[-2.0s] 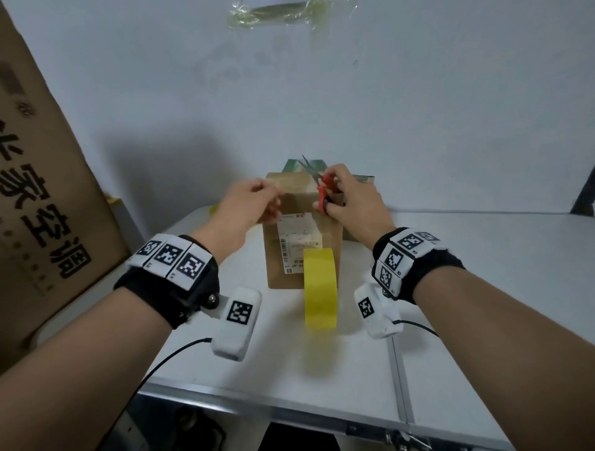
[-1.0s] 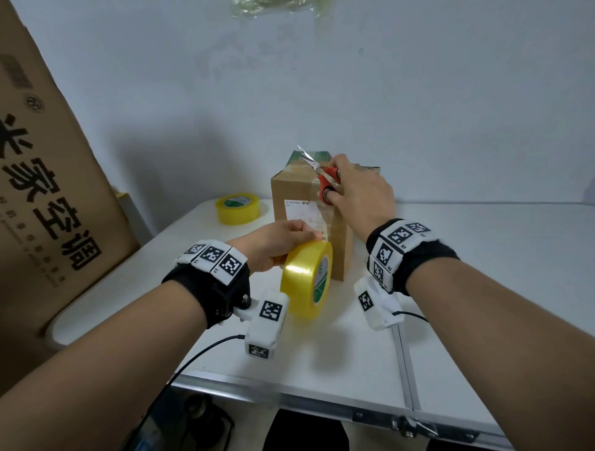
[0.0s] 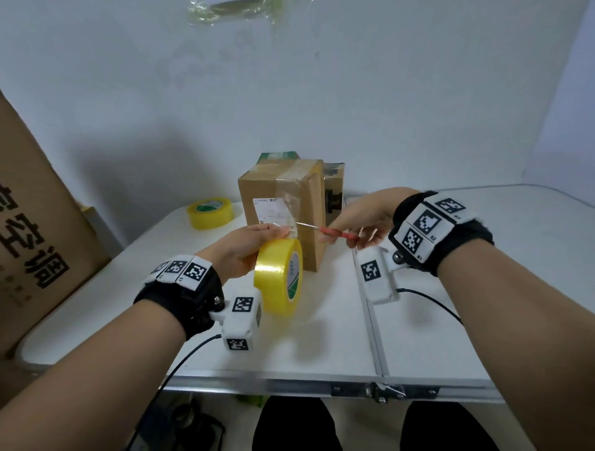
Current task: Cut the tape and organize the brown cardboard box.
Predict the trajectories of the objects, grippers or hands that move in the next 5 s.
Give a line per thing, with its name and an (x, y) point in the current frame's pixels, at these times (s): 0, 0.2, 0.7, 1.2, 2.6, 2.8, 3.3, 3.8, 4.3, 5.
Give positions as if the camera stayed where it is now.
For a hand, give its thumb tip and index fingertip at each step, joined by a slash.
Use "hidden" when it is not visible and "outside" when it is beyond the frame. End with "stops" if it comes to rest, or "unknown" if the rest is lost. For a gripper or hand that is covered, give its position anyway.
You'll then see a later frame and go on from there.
brown cardboard box with white label: (284, 210) (284, 210) (284, 210) (284, 210) (285, 215) (283, 216) (284, 215) (286, 212) (293, 202) (316, 204)
yellow tape roll: (279, 275) (278, 276) (278, 275) (278, 275) (258, 289) stops
red-handled scissors: (327, 231) (318, 227) (306, 222) (292, 208) (367, 260) stops
left hand: (292, 231)/(292, 234) (292, 232)/(292, 234) (291, 232)/(292, 235) (299, 232)/(290, 240) (263, 177)/(266, 170) (262, 176)/(268, 169) (262, 173)/(266, 169) (265, 174)/(242, 151) (281, 174)/(257, 163) (313, 198)/(292, 187)
right hand: (319, 240)/(332, 246) (309, 235)/(321, 240) (299, 231)/(325, 232) (279, 211)/(287, 232) (275, 173)/(275, 170) (278, 187)/(284, 172) (284, 210)/(291, 161) (334, 184)/(336, 160) (289, 185)/(301, 153) (313, 203)/(337, 187)

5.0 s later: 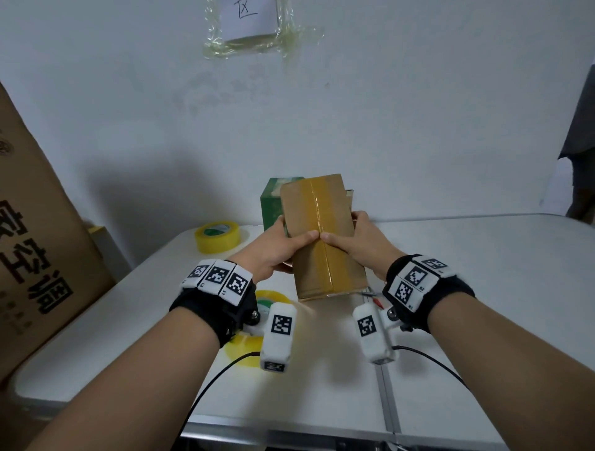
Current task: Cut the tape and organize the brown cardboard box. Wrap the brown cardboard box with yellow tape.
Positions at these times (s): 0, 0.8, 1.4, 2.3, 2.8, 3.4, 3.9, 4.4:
brown cardboard box with white label: (323, 236) (307, 217) (314, 243) (315, 232) (293, 251) (286, 271) stops
yellow tape roll: (258, 327) (258, 327) (258, 327) (258, 327) (240, 336) (236, 214) (258, 197) (315, 197)
left hand: (320, 230)/(298, 217) (273, 256)/(281, 212) (304, 244)/(287, 232) (277, 228)/(279, 233) (266, 328)/(272, 288) (240, 207)/(233, 156) (268, 190)/(251, 132) (264, 220)/(264, 218)
right hand: (319, 235)/(345, 217) (338, 201)/(335, 203) (311, 228)/(336, 224) (319, 236)/(333, 228) (301, 230)/(323, 235) (273, 147)/(271, 167) (272, 158)/(271, 160) (321, 144)/(318, 145)

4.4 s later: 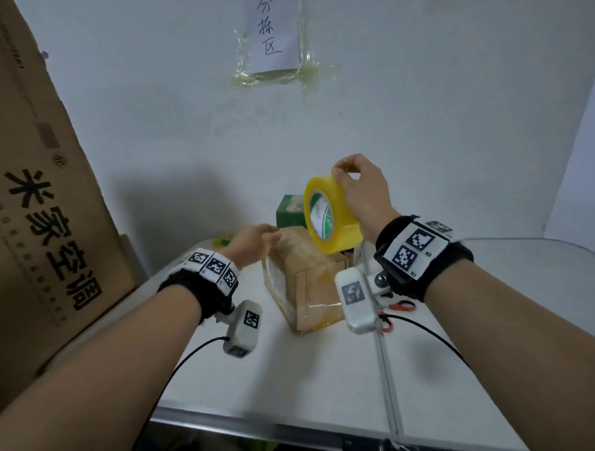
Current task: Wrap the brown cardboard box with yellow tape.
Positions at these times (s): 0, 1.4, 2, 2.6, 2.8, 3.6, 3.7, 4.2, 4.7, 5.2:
brown cardboard box with white label: (305, 279) (315, 293) (315, 293) (315, 293) (315, 293) (315, 293) (315, 293) (315, 293) (312, 293) (310, 291)
yellow tape roll: (332, 214) (325, 233) (329, 232) (331, 231) (326, 231) (323, 233) stops
left hand: (281, 233)/(281, 231) (287, 180)/(300, 178) (319, 189)/(312, 194) (281, 187)/(278, 193) (269, 197)/(268, 201) (278, 230)/(270, 235) (279, 231)/(273, 236) (279, 239)/(274, 241) (274, 251)/(276, 259) (273, 228)/(287, 244)
right hand: (337, 168)/(335, 168) (312, 189)/(310, 192) (323, 184)/(317, 190) (317, 180)/(331, 188) (316, 188)/(325, 198) (303, 184)/(318, 206) (302, 183)/(319, 207) (298, 188)/(309, 207) (301, 191)/(302, 206) (297, 189)/(308, 202)

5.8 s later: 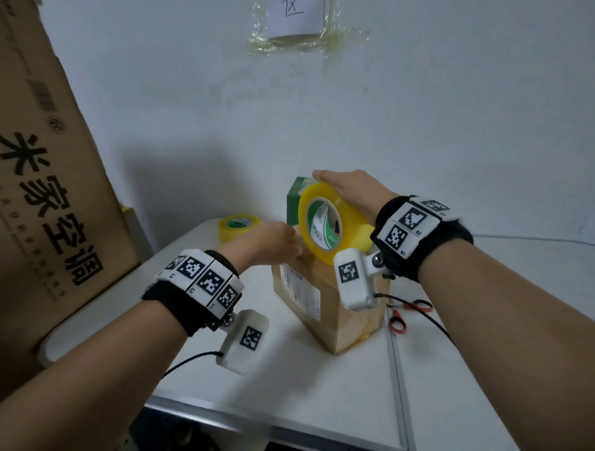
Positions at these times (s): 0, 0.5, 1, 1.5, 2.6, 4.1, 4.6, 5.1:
brown cardboard box with white label: (325, 288) (328, 288) (331, 282) (334, 284) (342, 276) (329, 267) (330, 270) (321, 263)
yellow tape roll: (334, 223) (325, 215) (329, 216) (354, 238) (365, 317) (370, 320) (369, 318) (360, 251)
left hand: (300, 244)/(294, 242) (334, 283)/(310, 243) (322, 279)/(307, 253) (327, 279)/(301, 260) (334, 272)/(310, 255) (351, 251)/(360, 240) (346, 258)/(357, 241) (325, 214)/(334, 215)
right hand: (310, 170)/(325, 184) (328, 179)/(327, 193) (333, 174)/(320, 205) (355, 185)/(348, 214) (363, 264)/(348, 294) (367, 267)/(369, 283) (365, 262)/(367, 286) (363, 206)/(348, 220)

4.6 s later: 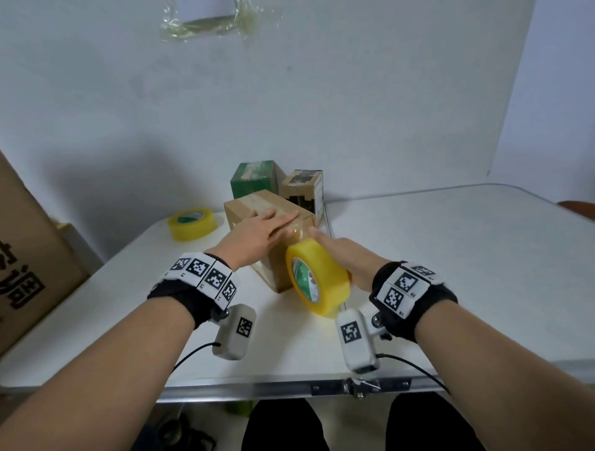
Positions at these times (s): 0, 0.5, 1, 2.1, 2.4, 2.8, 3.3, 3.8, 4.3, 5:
brown cardboard box with white label: (271, 238) (258, 231) (248, 218) (245, 228) (247, 197) (248, 205) (252, 208) (243, 207) (245, 211) (278, 247)
yellow tape roll: (317, 276) (293, 215) (251, 147) (244, 195) (254, 231) (255, 242) (267, 248) (272, 246) (276, 247) (263, 182)
left hand: (289, 227)/(298, 211) (261, 189)/(270, 190) (223, 156)/(221, 163) (221, 194)/(220, 193) (244, 198)/(224, 189) (244, 204)/(232, 185) (238, 164)/(241, 161) (254, 179)/(255, 169) (257, 196)/(256, 172) (239, 193)/(245, 200)
right hand: (304, 227)/(313, 250) (286, 174)/(278, 190) (237, 99)/(252, 133) (237, 151)/(223, 175) (244, 192)/(240, 211) (247, 206)/(257, 227) (253, 206)/(265, 224) (264, 210)/(267, 225) (255, 220)/(271, 233) (250, 143)/(256, 166)

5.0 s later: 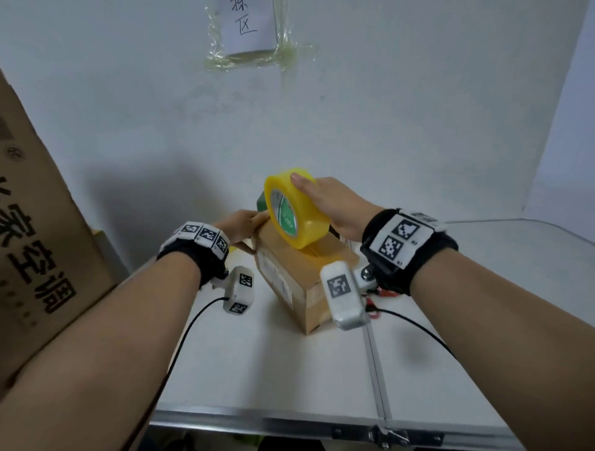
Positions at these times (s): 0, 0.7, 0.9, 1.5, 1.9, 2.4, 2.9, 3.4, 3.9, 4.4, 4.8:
brown cardboard box with white label: (302, 272) (314, 279) (314, 280) (322, 294) (318, 283) (322, 270) (320, 264) (316, 260) (315, 260) stops
yellow tape roll: (297, 208) (309, 209) (310, 212) (338, 246) (349, 270) (360, 316) (356, 323) (352, 316) (351, 313) (353, 314) (355, 295)
left hand: (268, 215)/(273, 221) (323, 280)/(295, 259) (318, 279)/(294, 261) (316, 271)/(303, 258) (315, 272)/(292, 258) (325, 272)/(296, 257) (321, 275)/(302, 247) (302, 223)/(299, 216) (344, 250)/(356, 241) (323, 274)/(332, 238) (314, 260)/(326, 227)
right hand: (288, 170)/(289, 192) (304, 180)/(303, 197) (303, 175)/(305, 200) (343, 193)/(326, 221) (338, 211)/(335, 238) (348, 265)/(340, 285) (341, 270)/(349, 276) (338, 265)/(362, 255) (345, 267)/(361, 256) (338, 262)/(355, 262) (349, 245)/(346, 263)

